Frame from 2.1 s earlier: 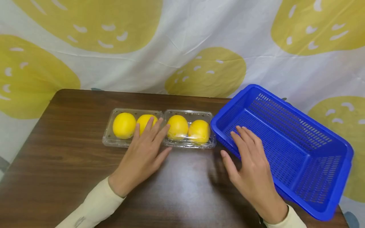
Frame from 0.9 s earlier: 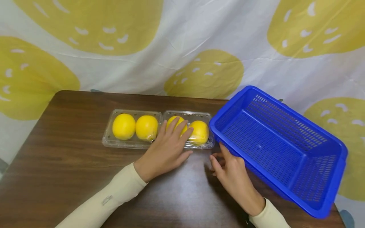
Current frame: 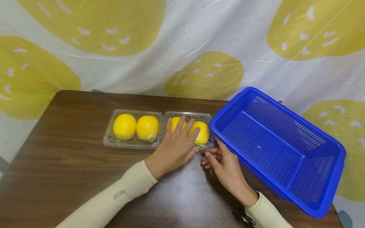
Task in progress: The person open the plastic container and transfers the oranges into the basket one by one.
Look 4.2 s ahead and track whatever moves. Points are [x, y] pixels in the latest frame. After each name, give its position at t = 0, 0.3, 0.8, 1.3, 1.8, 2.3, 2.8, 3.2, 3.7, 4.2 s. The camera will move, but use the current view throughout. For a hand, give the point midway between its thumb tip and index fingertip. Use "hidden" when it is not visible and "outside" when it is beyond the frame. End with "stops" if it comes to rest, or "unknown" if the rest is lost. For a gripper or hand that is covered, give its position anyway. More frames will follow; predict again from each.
clear plastic clamshell container: [189, 130] [189, 132] [188, 139] [187, 145] [185, 149] stops
orange: [177, 126] [177, 129] [176, 137] [173, 144] [172, 148] [175, 151] stops
orange: [200, 133] [200, 135] [200, 142] [199, 147] [199, 151] stops
left hand: [199, 138] [199, 139] [199, 146] [198, 152] [200, 157] [210, 157] [210, 158] [212, 159] [215, 160] [216, 156]
right hand: [210, 142] [210, 143] [211, 148] [211, 154] [211, 160] stops

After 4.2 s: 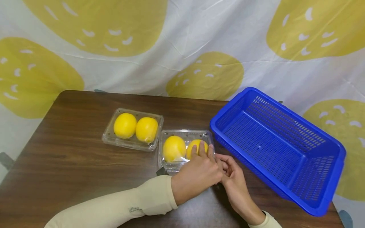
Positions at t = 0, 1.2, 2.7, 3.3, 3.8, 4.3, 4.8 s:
left hand: [216, 155] [202, 157] [180, 159] [175, 158] stops

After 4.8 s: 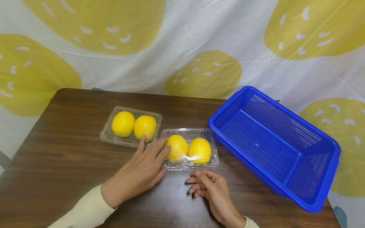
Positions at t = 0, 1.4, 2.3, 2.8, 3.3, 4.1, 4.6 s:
left hand: [171, 155] [173, 156] [173, 158] [179, 159] [180, 159] [174, 146] [164, 128]
right hand: [194, 170] [183, 166] [184, 173] [184, 174] [185, 174] [185, 175] [182, 179]

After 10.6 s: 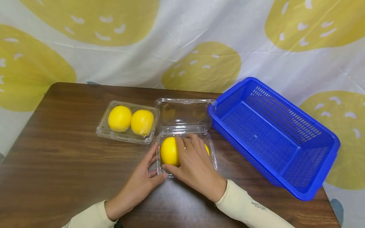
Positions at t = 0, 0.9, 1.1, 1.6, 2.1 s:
orange: [172, 151] [189, 143] [198, 140] [210, 133] [227, 119]
right hand: [172, 150] [188, 143] [198, 140] [209, 133] [225, 120]

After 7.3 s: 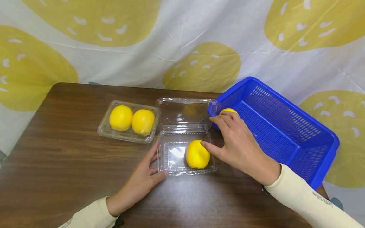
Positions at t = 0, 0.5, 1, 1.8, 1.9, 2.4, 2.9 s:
right hand: [207, 131] [202, 141] [198, 148] [196, 151] [196, 151] [196, 150] [197, 145]

